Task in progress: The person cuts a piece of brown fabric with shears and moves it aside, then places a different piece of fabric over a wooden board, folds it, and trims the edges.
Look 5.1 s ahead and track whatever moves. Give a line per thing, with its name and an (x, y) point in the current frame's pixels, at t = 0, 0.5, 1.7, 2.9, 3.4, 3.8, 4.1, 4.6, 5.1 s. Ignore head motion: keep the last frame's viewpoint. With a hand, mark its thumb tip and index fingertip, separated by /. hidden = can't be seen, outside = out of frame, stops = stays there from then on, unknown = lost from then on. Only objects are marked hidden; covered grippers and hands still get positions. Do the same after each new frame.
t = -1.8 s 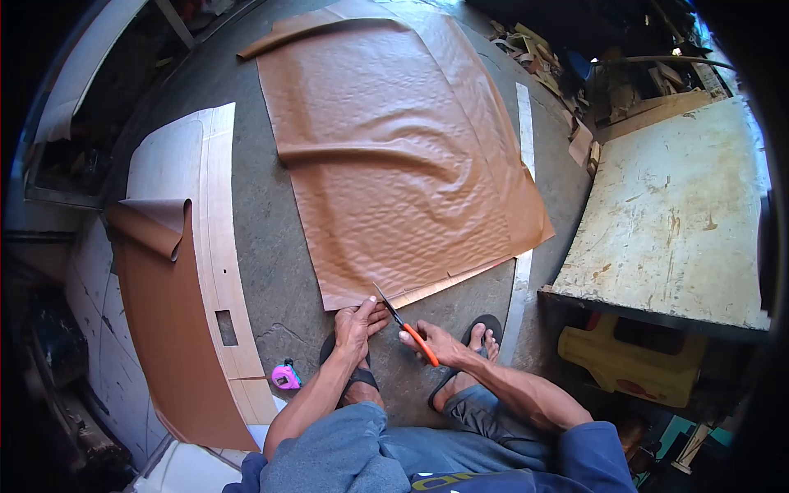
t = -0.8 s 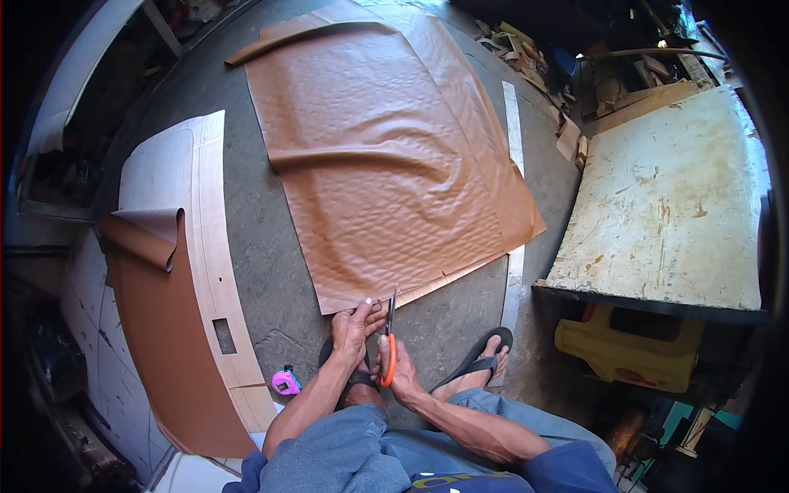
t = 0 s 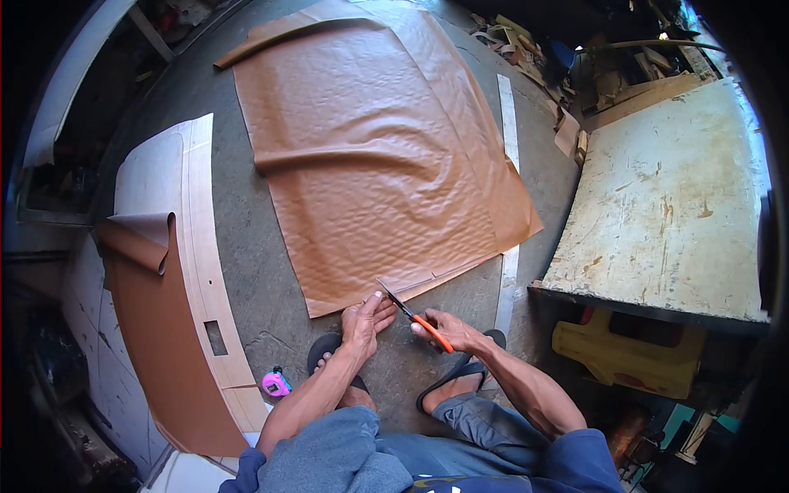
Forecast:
orange-handled shears: (417, 319) (404, 331) (458, 307) (442, 315) (432, 316) (515, 336) hidden hidden hidden
wrinkled brown fabric piece: (364, 170) (365, 170) (373, 168) (377, 168) (375, 168) (370, 164) (352, 156) (335, 151) (324, 151)
left hand: (378, 291)/(385, 296) (379, 294)/(386, 298) (425, 275)/(429, 279) (428, 276)/(432, 281) (429, 277)/(432, 282) (399, 279)/(411, 284) (389, 283)/(407, 293) (227, 327)/(196, 317) (206, 351)/(181, 338)
right hand: (411, 329)/(423, 330) (396, 337)/(402, 342) (456, 313)/(459, 320) (434, 318)/(436, 326) (422, 318)/(431, 326) (512, 348)/(529, 335) (501, 307)/(512, 287) (380, 295)/(370, 273) (363, 302)/(352, 280)

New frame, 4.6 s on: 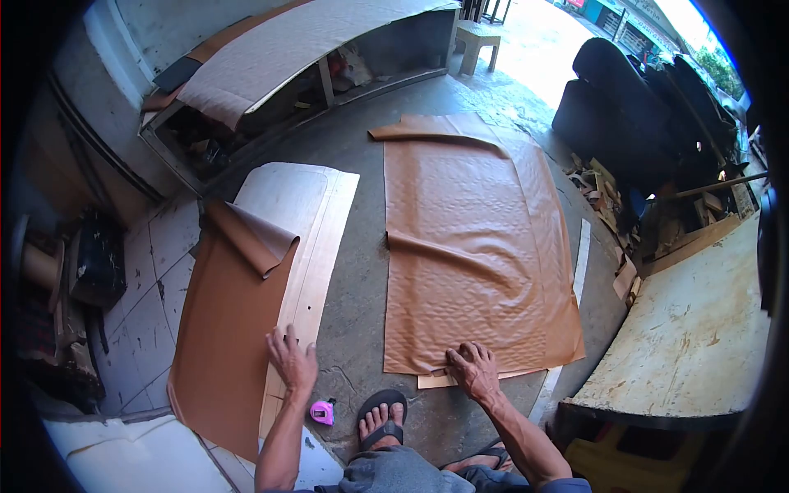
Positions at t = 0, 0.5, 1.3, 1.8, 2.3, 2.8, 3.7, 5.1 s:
wrinkled brown fabric piece: (459, 253) (447, 250) (423, 223) (330, 283) (335, 279) (324, 296) (255, 367) (151, 326)
long wooden panel with brown fabric facing: (228, 333) (223, 321) (200, 232) (183, 253) (171, 253) (159, 266) (172, 255) (172, 255)
left hand: (311, 348)/(288, 327) (275, 357)/(257, 335) (170, 315)/(164, 283) (147, 309)/(146, 279) (124, 295)/(122, 270) (158, 281)/(139, 259) (150, 376)/(150, 359) unknown
right hand: (453, 370)/(451, 351) (437, 371)/(436, 352) (364, 294)/(372, 290) (399, 317)/(406, 294) (468, 287)/(483, 279) (490, 237)/(487, 238) (341, 376)/(333, 358) (244, 192)/(246, 188)

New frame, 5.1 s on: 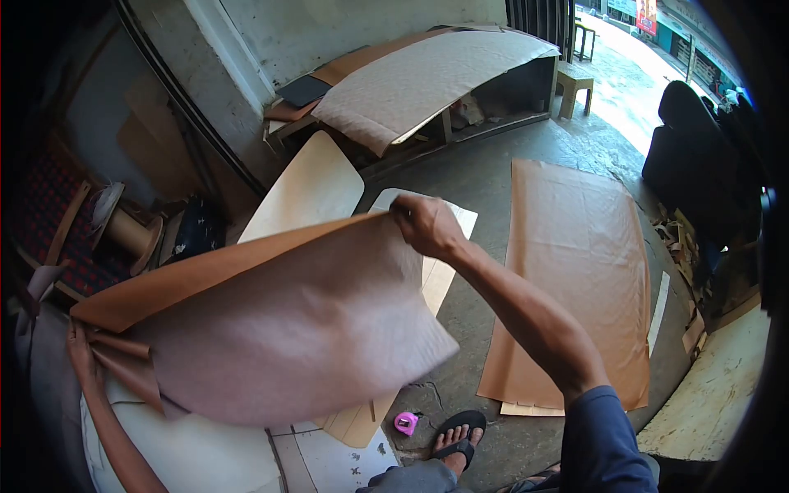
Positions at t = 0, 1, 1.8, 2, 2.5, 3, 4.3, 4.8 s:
wrinkled brown fabric piece: (271, 314) (386, 301) (417, 281) stops
smooth brown fabric sheet: (573, 277) (573, 277) (631, 313) (631, 303) (660, 325) (614, 313) (593, 328) (597, 301)
left hand: (78, 319)/(84, 307) (387, 406)/(370, 383) (498, 363)/(488, 362) (489, 367)/(486, 366) (463, 388)/(461, 376) (493, 258)/(498, 253) (499, 284)/(490, 268) (430, 407)/(410, 403)
right hand: (398, 214)/(397, 210) (594, 392)/(593, 373) (622, 418)/(635, 411) (635, 386)/(645, 387) (646, 425)/(649, 425) (663, 334)/(661, 329) (597, 351)/(606, 339) (592, 283)/(592, 282)

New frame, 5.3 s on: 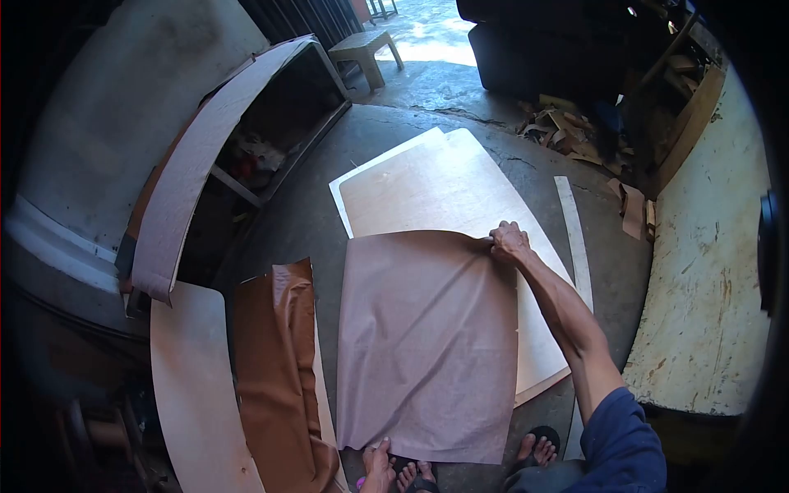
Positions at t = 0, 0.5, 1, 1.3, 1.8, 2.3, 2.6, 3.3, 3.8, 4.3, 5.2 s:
orange-handled shears: (608, 457) (608, 457) (608, 457) (608, 457) (608, 457) (608, 457) (608, 457) hidden hidden hidden (596, 435)
smooth brown fabric sheet: (428, 345) (416, 346) (415, 342) (426, 309) (448, 296) (442, 316) (444, 307) (444, 308) (449, 311) stops
left hand: (387, 441)/(380, 442) (338, 439)/(330, 430) (363, 430)/(364, 427) (305, 357)/(295, 340) (342, 339)/(338, 334) (345, 372)/(339, 371) (321, 334)/(324, 332) (342, 363)/(340, 362) (342, 372)/(339, 371) (339, 372)/(334, 369) (529, 367)/(532, 355)
right hand: (495, 248)/(494, 240) (488, 255)/(490, 250) (472, 243)/(473, 239) (562, 241)/(561, 241) (567, 316)/(572, 307) (572, 319)/(578, 312) (571, 289)/(578, 288) (571, 314)/(573, 312) (572, 316)/(575, 313) (579, 318)/(585, 313) (594, 450)/(609, 429)

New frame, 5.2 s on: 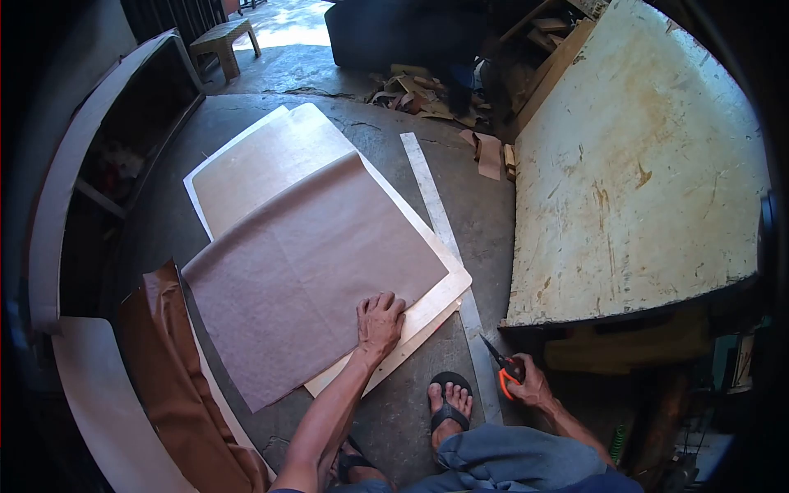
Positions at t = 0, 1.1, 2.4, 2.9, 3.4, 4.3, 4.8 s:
orange-handled shears: (504, 367) (439, 317) (418, 334) (422, 332) (404, 344) (396, 349) (387, 358)
left hand: (403, 316)/(403, 304) (408, 308)/(406, 303) (386, 325)/(381, 311) (385, 324)/(385, 316) unknown
right hand: (508, 382)/(517, 359) (433, 330)/(446, 337) (412, 339)/(420, 348) (415, 336)/(428, 346) (397, 342)/(397, 360) (391, 344)/(390, 365) (385, 354)/(388, 371)

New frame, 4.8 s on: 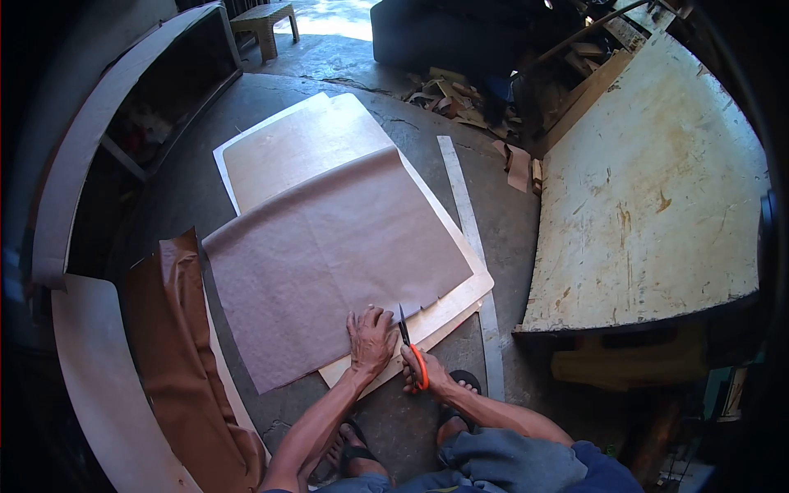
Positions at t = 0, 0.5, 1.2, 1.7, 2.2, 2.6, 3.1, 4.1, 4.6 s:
orange-handled shears: (412, 349) (405, 350) (400, 356) (387, 363) (489, 364) (505, 372) (505, 372) (505, 372) hidden
smooth brown fabric sheet: (332, 264) (329, 269) (328, 268) (326, 270) (319, 274) (333, 293) (336, 290) (346, 285) (408, 462)
left hand: (396, 333)/(389, 313) (375, 338)/(374, 331) (376, 336)/(374, 331) (377, 337)/(376, 331) (373, 333)/(372, 329) (378, 352)/(377, 351) (380, 356)/(379, 352) (352, 382)/(334, 339) (299, 491)/(307, 486)
right hand: (408, 345)/(406, 363) (401, 355)/(408, 367) (394, 357)/(398, 373) (380, 361)/(382, 377) (488, 378)/(505, 364) (391, 361)/(387, 343) (393, 357)/(395, 348) (461, 289)/(453, 286) (568, 402)/(567, 380)

